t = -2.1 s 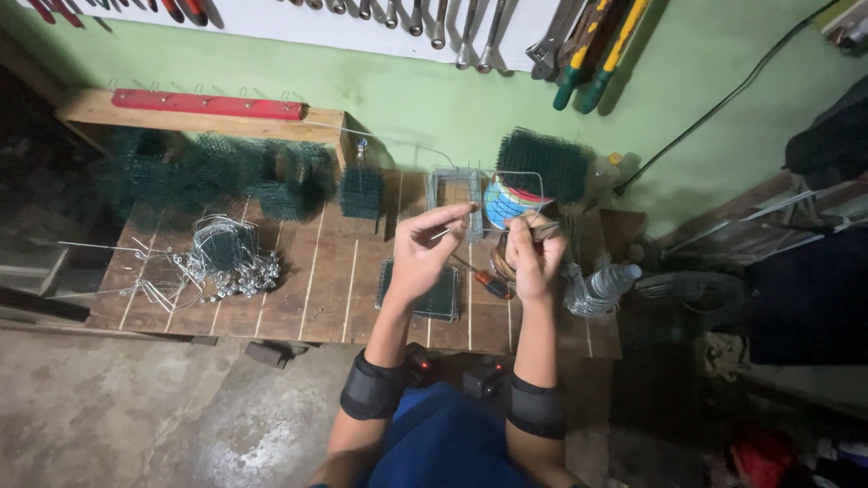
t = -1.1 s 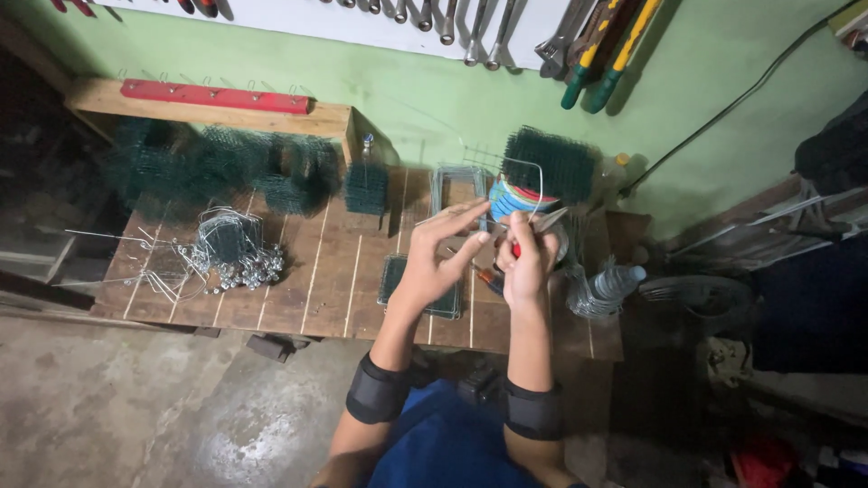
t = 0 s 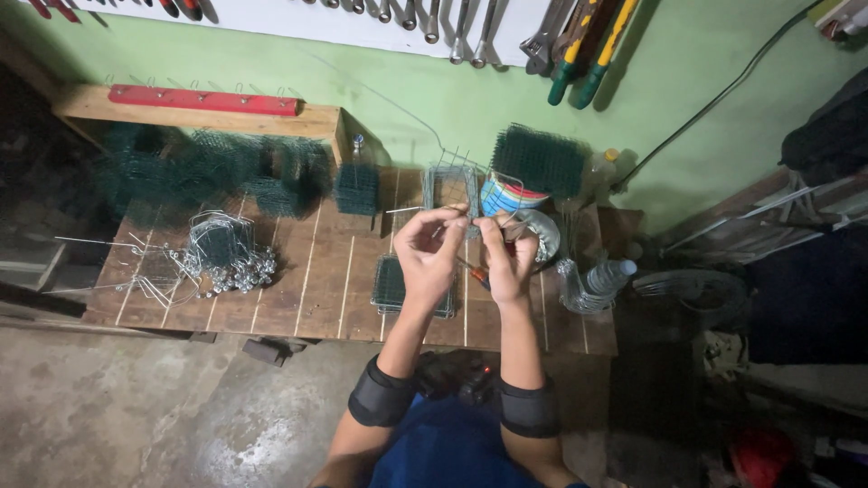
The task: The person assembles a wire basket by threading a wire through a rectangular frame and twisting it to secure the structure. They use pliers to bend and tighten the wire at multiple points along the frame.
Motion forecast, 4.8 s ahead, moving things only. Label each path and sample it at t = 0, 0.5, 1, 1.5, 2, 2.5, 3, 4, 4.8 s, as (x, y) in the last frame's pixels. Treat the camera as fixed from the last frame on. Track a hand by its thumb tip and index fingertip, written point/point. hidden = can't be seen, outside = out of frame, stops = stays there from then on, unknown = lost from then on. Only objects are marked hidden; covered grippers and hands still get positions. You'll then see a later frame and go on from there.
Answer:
bent wire frame with mesh piece: (472, 194) (467, 200) (464, 198) (455, 196) (436, 182) (427, 187) (414, 181) (359, 167) (352, 164)
red-handled long-nose pliers: (513, 235) (512, 237) (508, 246) (488, 228) (485, 226) (467, 218) (453, 215) (398, 202) (390, 203)
left hand: (461, 222)/(458, 210) (460, 229)/(457, 201) (455, 230)/(451, 201) (437, 232)/(443, 202) (423, 212)/(421, 189) (413, 215)/(416, 189) (395, 206)/(399, 182) (346, 200)/(344, 167) (337, 200)/(327, 157)
right hand: (488, 224)/(478, 231) (490, 228)/(482, 230) (471, 239)/(475, 228) (460, 221)/(461, 225) (462, 218)/(454, 219) (438, 221)/(439, 220) (423, 213)/(428, 211) (369, 201)/(373, 199) (364, 202)/(367, 199)

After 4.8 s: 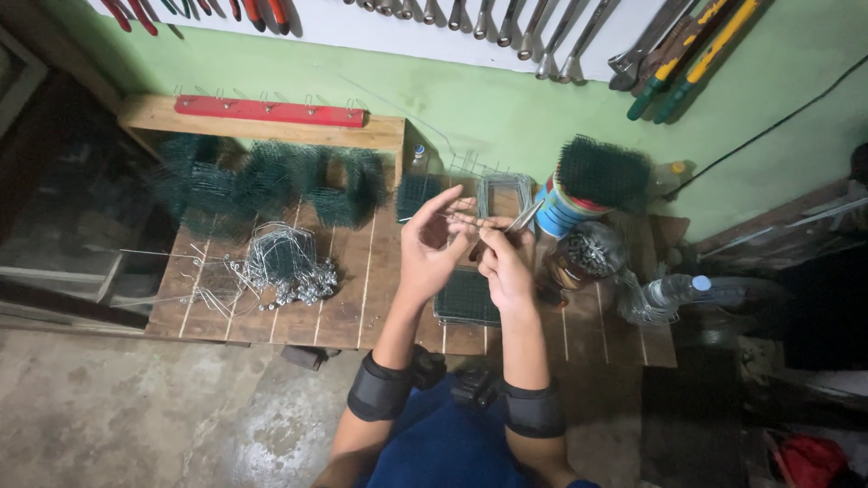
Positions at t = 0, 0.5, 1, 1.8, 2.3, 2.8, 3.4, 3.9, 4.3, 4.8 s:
bent wire frame with mesh piece: (480, 192) (494, 187) (503, 190) (492, 190) (481, 199) (504, 179) (508, 191) (510, 189) (511, 193) (515, 181)
red-handled long-nose pliers: (513, 230) (524, 226) (537, 227) (530, 223) (561, 195) (568, 185) (568, 189) (574, 189) (577, 198) (572, 222)
left hand: (469, 230)/(461, 187) (463, 216)/(446, 172) (464, 213)/(459, 189) (451, 200)/(427, 173) (461, 173)/(438, 137) (492, 148)/(473, 98) (496, 154)/(517, 156) (499, 152)/(515, 153) (507, 162)/(518, 165) (493, 209)/(478, 150)
right hand: (484, 229)/(487, 226) (501, 223)/(501, 220) (508, 227)/(515, 224) (492, 225)/(487, 220) (533, 191)/(537, 166) (532, 179)/(528, 186) (548, 175)/(533, 177) (545, 184)/(537, 185) (546, 195)/(540, 196) (557, 201)/(550, 197)

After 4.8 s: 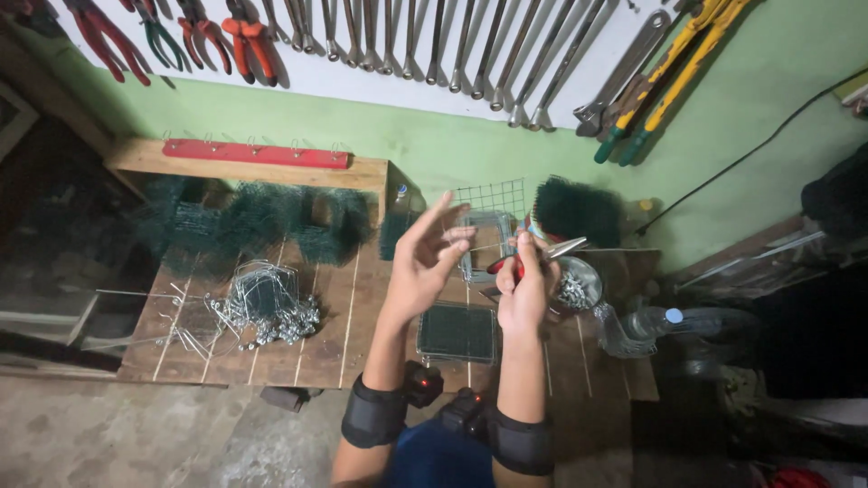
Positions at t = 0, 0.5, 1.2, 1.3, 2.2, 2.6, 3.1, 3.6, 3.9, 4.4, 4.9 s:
bent wire frame with mesh piece: (488, 220) (479, 211) (476, 221) (476, 220) (479, 225) (470, 231) (466, 227) (468, 215) (468, 214) (469, 220) (479, 224)
red-handled long-nose pliers: (541, 258) (532, 261) (530, 276) (528, 276) (527, 285) (520, 288) (518, 281) (521, 274) (519, 278) (516, 284) (524, 287)
left hand: (466, 246)/(451, 192) (468, 257)/(456, 198) (463, 258)/(448, 214) (461, 255)/(447, 213) (457, 252)/(450, 220) (441, 252)/(435, 231) (434, 247)/(430, 230) (458, 257)/(433, 205) (457, 259)/(428, 205) (450, 251)/(424, 212) (462, 257)/(445, 216)
right hand: (527, 238)/(521, 234) (522, 243)/(505, 240) (519, 253)/(504, 257) (518, 255)/(503, 259) (515, 265)/(498, 267) (502, 271)/(488, 270) (498, 265)/(484, 265) (509, 254)/(493, 260) (509, 256)/(494, 261) (501, 265)/(494, 253) (516, 269)/(503, 279)

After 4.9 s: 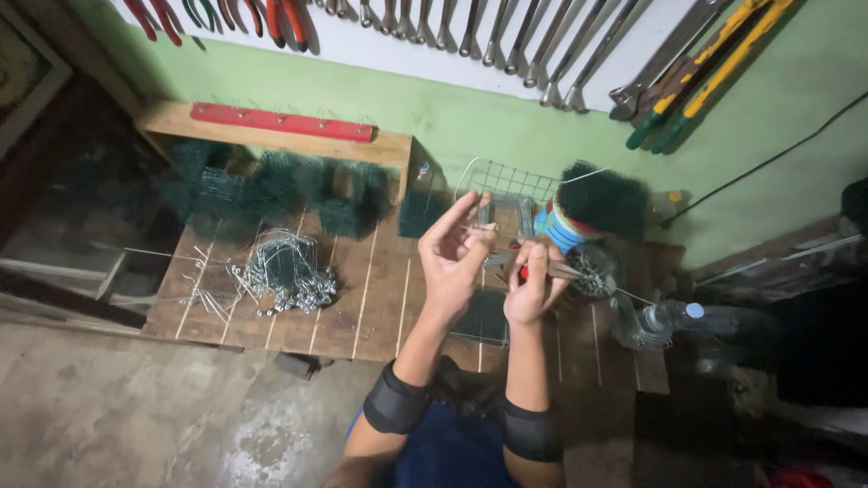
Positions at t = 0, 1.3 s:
bent wire frame with mesh piece: (506, 202) (528, 206)
red-handled long-nose pliers: (548, 270) (575, 276)
right hand: (540, 251)/(526, 260) (571, 253)/(553, 253)

